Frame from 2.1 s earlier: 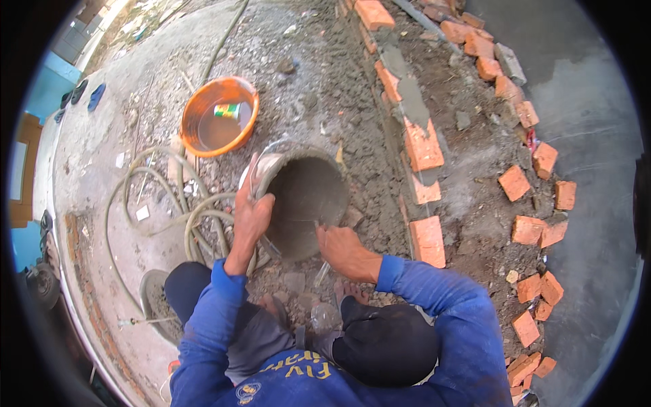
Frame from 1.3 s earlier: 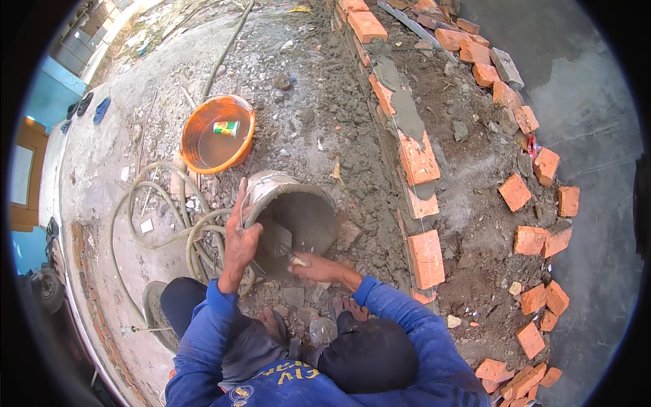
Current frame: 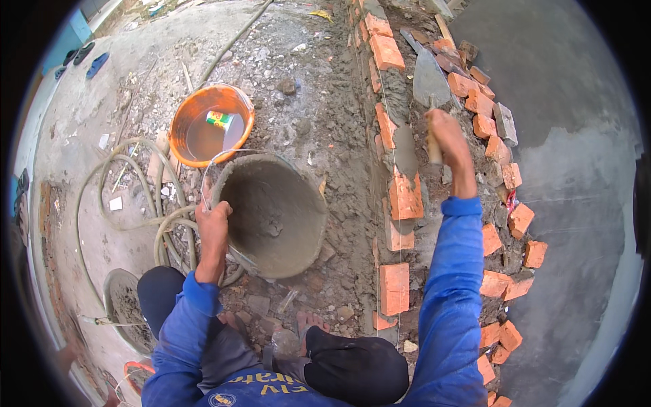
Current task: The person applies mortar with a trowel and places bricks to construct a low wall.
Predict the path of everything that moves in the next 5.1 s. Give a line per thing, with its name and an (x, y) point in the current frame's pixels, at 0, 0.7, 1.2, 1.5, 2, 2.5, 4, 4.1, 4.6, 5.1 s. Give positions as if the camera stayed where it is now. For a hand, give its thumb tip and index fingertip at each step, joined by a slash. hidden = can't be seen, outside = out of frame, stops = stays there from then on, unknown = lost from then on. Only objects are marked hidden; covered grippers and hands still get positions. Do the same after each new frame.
nearly empty grey mortar bucket: (267, 215) (273, 214) (264, 213) (260, 207) (234, 197) (263, 218) (273, 217) (273, 219) (272, 221) (266, 218)
wooden-handled trowel: (431, 92) (417, 198) (281, 237) stops
red clay brick: hidden hidden hidden hidden hidden (477, 380) (406, 93) (405, 97) (405, 95) (408, 100)
left hand: (227, 208)/(216, 180) (232, 204)/(219, 178) (222, 201)/(219, 184) (212, 192)/(214, 196) (198, 191)/(204, 190) (217, 211)/(215, 197) (229, 216)/(216, 194) (227, 217)/(213, 193) (224, 217)/(207, 193) (220, 210)/(212, 193)
right hand: (429, 112)/(426, 122) (429, 212)/(429, 223) (354, 242)/(363, 228) (488, 305)/(487, 303) (470, 370)/(471, 370) (491, 368)/(480, 370) (400, 99)/(415, 91) (399, 99)/(413, 91) (404, 97)/(409, 92) (413, 132)/(422, 121)

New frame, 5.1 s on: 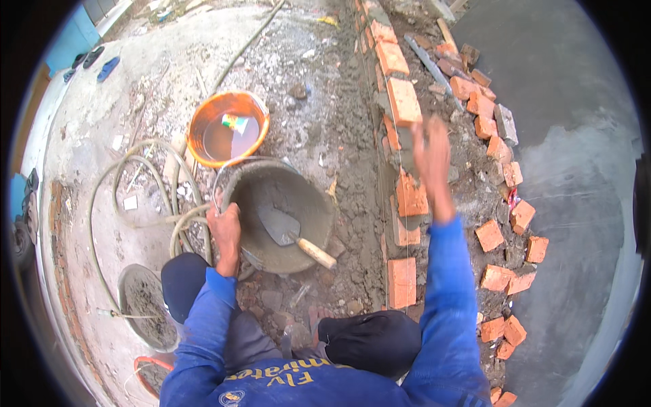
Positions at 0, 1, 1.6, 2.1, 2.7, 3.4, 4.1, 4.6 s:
nearly empty grey mortar bucket: (276, 216) (388, 300) (337, 318) (345, 382) (317, 312) (64, 280) (46, 291) (110, 157)
wooden-handled trowel: (290, 234) (335, 203) (346, 157) (288, 226) (288, 225) (304, 212) (178, 230) (283, 241)
left hand: (233, 208)/(223, 193) (274, 222)/(277, 168) (230, 209)/(235, 148) (220, 253)/(222, 175) (244, 229)/(239, 185) (82, 230)/(80, 220) (55, 277)/(46, 266) (104, 172)/(100, 167)
right hand: (411, 131)/(420, 121) (343, 237)/(344, 216) (364, 199)/(367, 166) (318, 262)/(317, 238) (313, 259)/(310, 247) (357, 240)/(349, 227) (219, 251)/(214, 228) (317, 273)/(326, 251)

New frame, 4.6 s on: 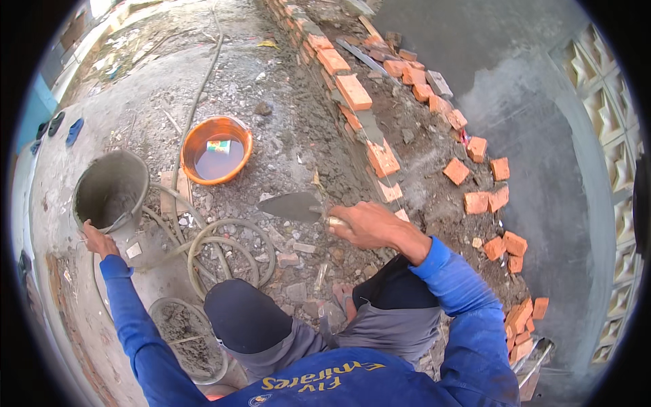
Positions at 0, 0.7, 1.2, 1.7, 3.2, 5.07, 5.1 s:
wooden-handled trowel: (303, 209) (244, 210) (308, 169) (332, 172) (334, 136) (278, 267) (277, 268)
grey bucket full of mortar: (188, 339) (188, 339) (188, 339) (221, 301) (266, 263) (254, 261) (254, 261)
left hand: (99, 221)/(93, 218) (118, 362)/(101, 361) (112, 326)/(122, 336) (134, 317)/(148, 331) (249, 231)/(240, 246) (196, 254)/(201, 254) (195, 256)/(200, 254)
right hand: (336, 228)/(335, 212) (291, 256)/(287, 237) (331, 218)/(320, 208) (362, 214)/(343, 212) (348, 167)/(342, 173) (284, 245)/(304, 261) (285, 248)/(307, 262)

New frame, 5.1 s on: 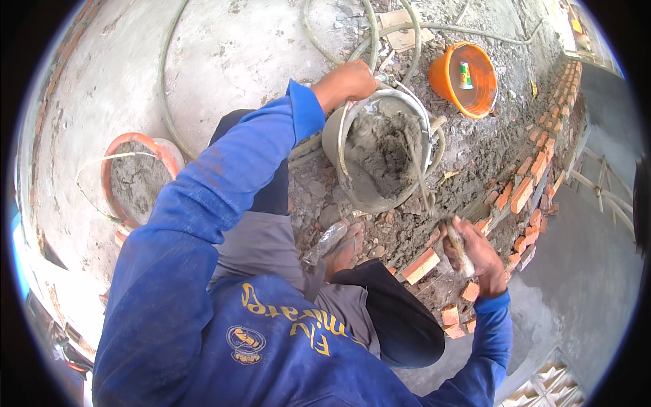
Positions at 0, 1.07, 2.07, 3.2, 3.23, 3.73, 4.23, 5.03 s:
wooden-handled trowel: (439, 216) (397, 213) (397, 213) (447, 219) (455, 216) (474, 163) (480, 163) (519, 283)
orange plastic water bucket: (464, 79) (464, 79) (467, 80) (287, 21) (283, 24) (284, 79) stops
left hand: (375, 85)/(370, 87) (368, 81)/(351, 82) (435, 57)/(434, 54) (211, 29)/(212, 26) (204, 34)/(206, 30) (206, 89)/(203, 88) (151, 116)/(141, 112) (344, 66)/(322, 16)
right hand: (455, 216)/(442, 236) (407, 198)/(417, 197) (376, 250)/(374, 243) (447, 256)/(449, 255) (454, 254)/(455, 253) (470, 165)/(459, 162) (474, 169)/(464, 163) (497, 292)/(497, 285)

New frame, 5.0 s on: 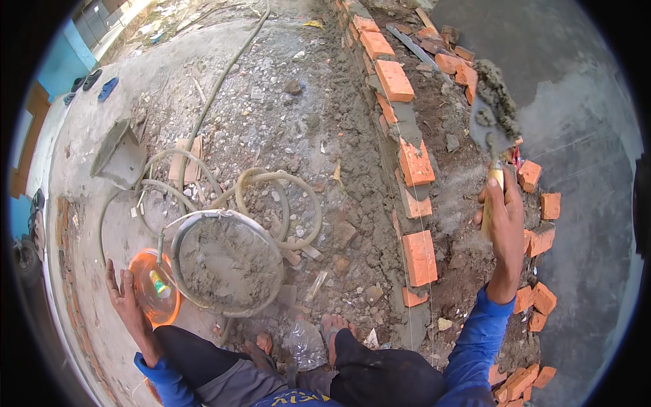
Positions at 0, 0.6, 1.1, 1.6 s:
wooden-handled trowel: (494, 127) (341, 107) (366, 115) (410, 190)
left hand: (124, 273)/(109, 261) (134, 264)/(121, 253) (134, 271)/(126, 261) (130, 275)/(123, 261)
right hand: (489, 179)/(484, 171) (350, 128)/(348, 135) (366, 135)/(366, 141) (426, 218)/(415, 220)

